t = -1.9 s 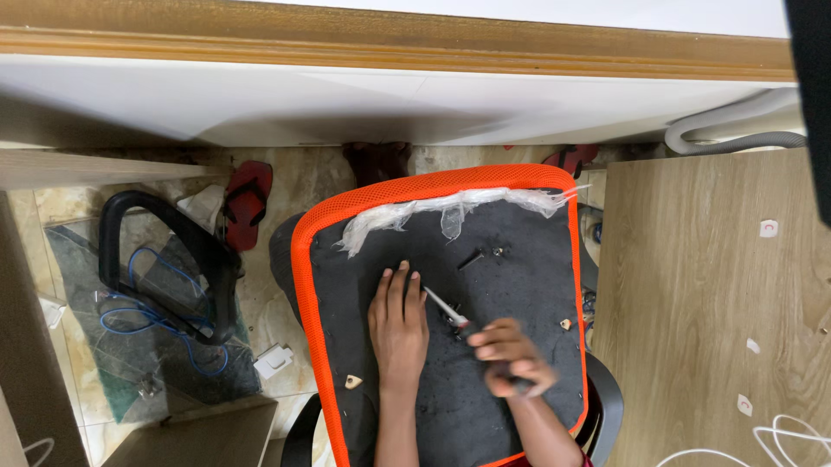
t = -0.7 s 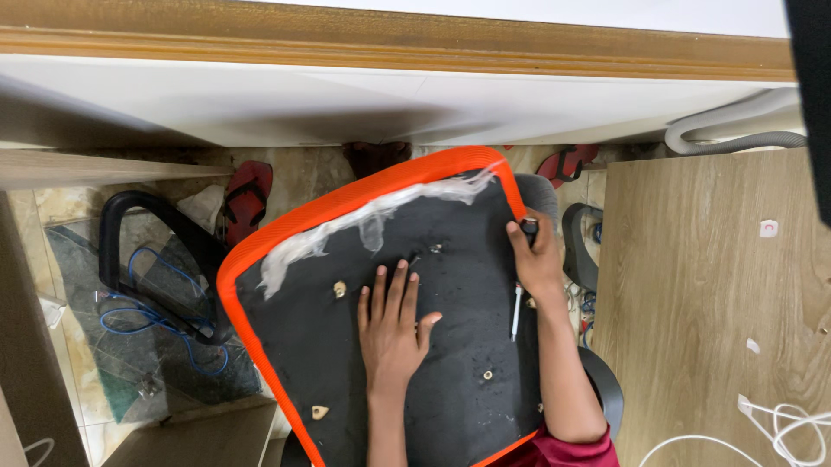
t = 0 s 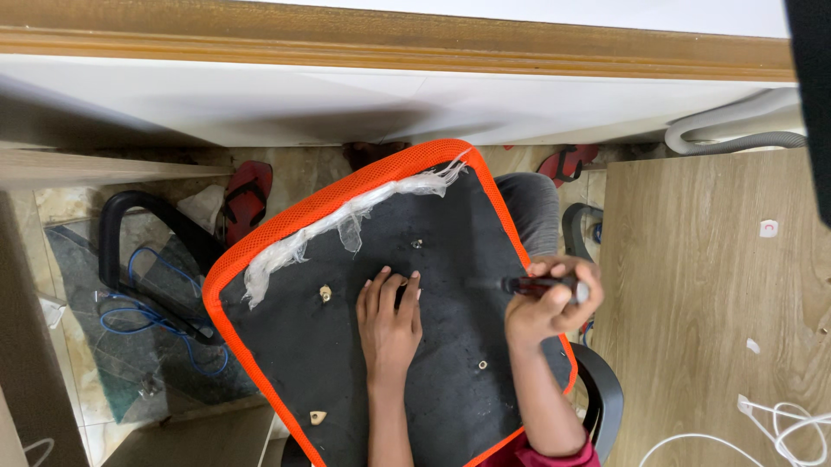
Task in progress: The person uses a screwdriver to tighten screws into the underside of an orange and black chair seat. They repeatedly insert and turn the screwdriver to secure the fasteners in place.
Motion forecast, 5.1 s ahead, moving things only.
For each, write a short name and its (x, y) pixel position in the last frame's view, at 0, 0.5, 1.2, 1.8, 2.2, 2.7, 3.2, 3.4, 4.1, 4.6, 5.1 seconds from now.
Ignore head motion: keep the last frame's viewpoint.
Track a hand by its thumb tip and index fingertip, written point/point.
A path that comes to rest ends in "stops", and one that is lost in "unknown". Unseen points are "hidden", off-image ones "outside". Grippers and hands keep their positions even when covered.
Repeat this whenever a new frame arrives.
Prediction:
screwdriver with black and red handle: (522, 285) (489, 304) (484, 291) (476, 286) (472, 282) (463, 292) (464, 287) (462, 290) (466, 292) (473, 298) (466, 295)
left hand: (416, 292)/(414, 276) (418, 292)/(412, 287) (409, 310)/(413, 277) (410, 307)/(413, 280) (411, 309)/(413, 281) stops
right hand: (549, 286)/(569, 262) (481, 316)/(529, 327) (488, 308)/(541, 325) (475, 309)/(526, 322) (487, 311)/(517, 313) (468, 331)/(503, 330) (468, 318)/(498, 319) (466, 332)/(499, 330) (473, 331)/(507, 340) (491, 336)/(521, 339) (491, 336)/(518, 315)

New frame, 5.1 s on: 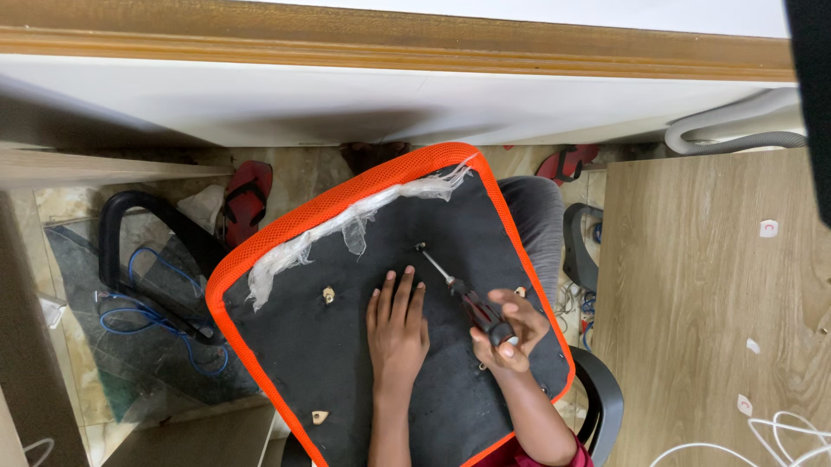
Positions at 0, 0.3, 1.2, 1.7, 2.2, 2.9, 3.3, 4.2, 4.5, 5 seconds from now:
right hand: (492, 337)/(520, 316) (470, 335)/(507, 349) (472, 326)/(507, 325) (493, 329)/(499, 288) (494, 328)/(523, 336) (486, 326)/(515, 336) (482, 328)/(512, 339) (479, 324)/(512, 314) (490, 327)/(525, 322) (482, 346)/(507, 319)

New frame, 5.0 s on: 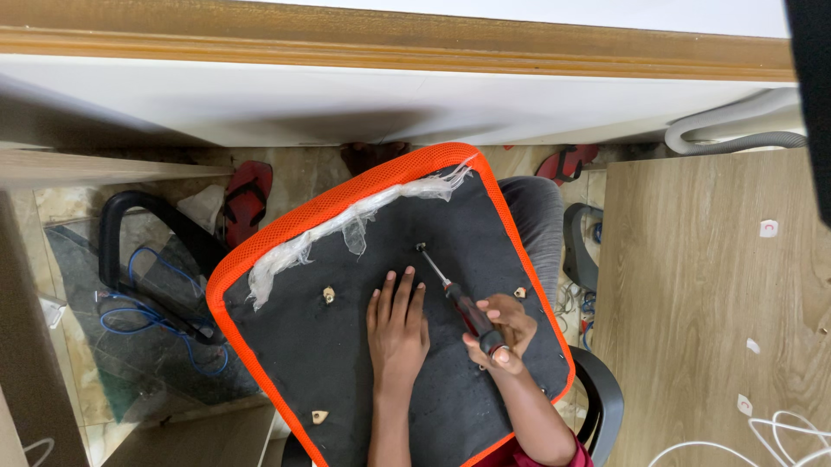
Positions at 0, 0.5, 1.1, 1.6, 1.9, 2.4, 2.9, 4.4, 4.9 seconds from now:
screwdriver with black and red handle: (462, 301) (466, 299) (463, 295) (469, 303) (447, 290) (363, 334) (372, 331) (395, 337) (393, 341)
left hand: (417, 311)/(419, 286) (417, 312)/(420, 287) (417, 312)/(420, 287) (418, 314)/(416, 287) (431, 318)/(405, 284) (337, 317)/(354, 311) (346, 310)/(360, 302) (375, 322)/(389, 313) (372, 325)/(387, 315)
right hand: (482, 346)/(507, 319) (468, 333)/(499, 350) (470, 330)/(494, 340) (487, 329)/(532, 314) (488, 277)/(497, 257) (430, 266)/(441, 251) (414, 259)/(421, 245) (448, 266)/(442, 256) (450, 264)/(445, 250)

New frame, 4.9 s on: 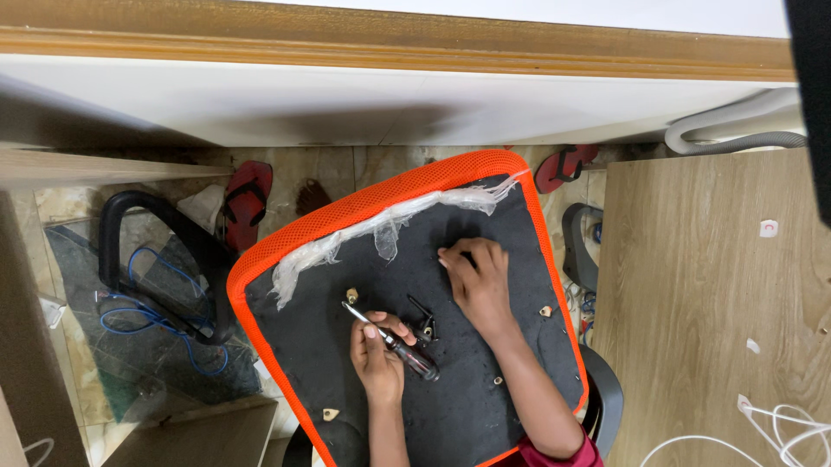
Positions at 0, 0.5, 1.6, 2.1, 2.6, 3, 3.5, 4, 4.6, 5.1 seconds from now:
screwdriver with black and red handle: (391, 341) (394, 347) (397, 344) (397, 344) (397, 344) (405, 340) (412, 337) stops
black screw: hidden hidden (450, 257) hidden hidden hidden hidden (469, 258) stops
left hand: (370, 325)/(385, 315) (373, 333)/(388, 324) (378, 330)/(392, 320) (377, 328)/(391, 319) (378, 329)/(392, 321) (387, 325)/(400, 315) (395, 320)/(409, 311) stops
right hand: (448, 265)/(443, 250) (451, 278)/(440, 268) (456, 277)/(449, 262) (447, 280)/(442, 266) (447, 284)/(442, 272) (456, 283)/(449, 271) (466, 276)/(463, 262) (466, 278)/(465, 261) (467, 279)/(466, 267) (477, 271)/(470, 261)

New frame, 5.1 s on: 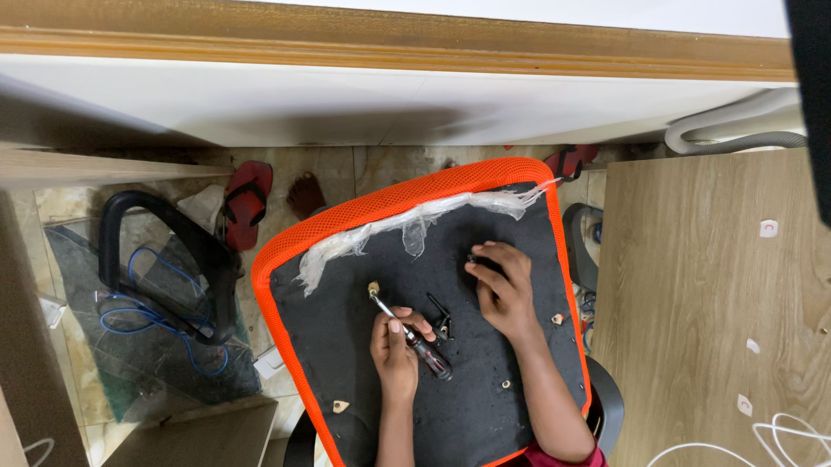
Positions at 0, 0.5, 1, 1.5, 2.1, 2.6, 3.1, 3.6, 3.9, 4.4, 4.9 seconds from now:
screwdriver with black and red handle: (413, 337) (409, 340) (410, 339) (407, 341) (390, 337) (371, 346) (375, 345) stops
black screw: (470, 259) (466, 260) hidden hidden hidden hidden hidden (437, 259) (440, 257) hidden hidden
left hand: (395, 320)/(411, 312) (392, 323)/(406, 315) (392, 322)/(407, 312) (389, 321)/(402, 314) (370, 315)/(384, 307) (342, 336)/(355, 322) (348, 335)/(361, 323) (355, 334)/(368, 320) stops
right hand: (478, 271)/(471, 261) (459, 266)/(470, 250) (466, 269)/(459, 257) (460, 267)/(466, 261) (450, 266)/(446, 256) (426, 262)/(435, 248) (439, 271)/(431, 254) (434, 267)/(437, 251) (440, 276)/(431, 259) (443, 273)/(433, 257) (448, 275)/(432, 259)

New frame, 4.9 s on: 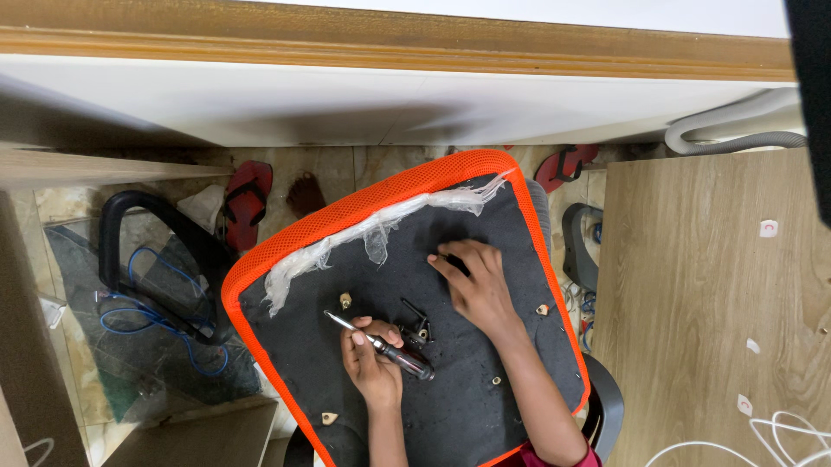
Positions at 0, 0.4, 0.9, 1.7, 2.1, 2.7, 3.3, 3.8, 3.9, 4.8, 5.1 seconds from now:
black screw: hidden hidden hidden hidden (441, 258) hidden hidden (441, 280) (431, 288) (426, 298) (424, 301)
right hand: (449, 276)/(432, 260) (444, 281)/(427, 272) (437, 281)/(429, 269) (434, 281)/(423, 266) (439, 267)/(444, 249) (439, 276)/(434, 257) (447, 280)/(431, 266) (448, 297)/(434, 280) (444, 306)/(430, 290) (420, 354)/(407, 335) (425, 350)/(420, 324)

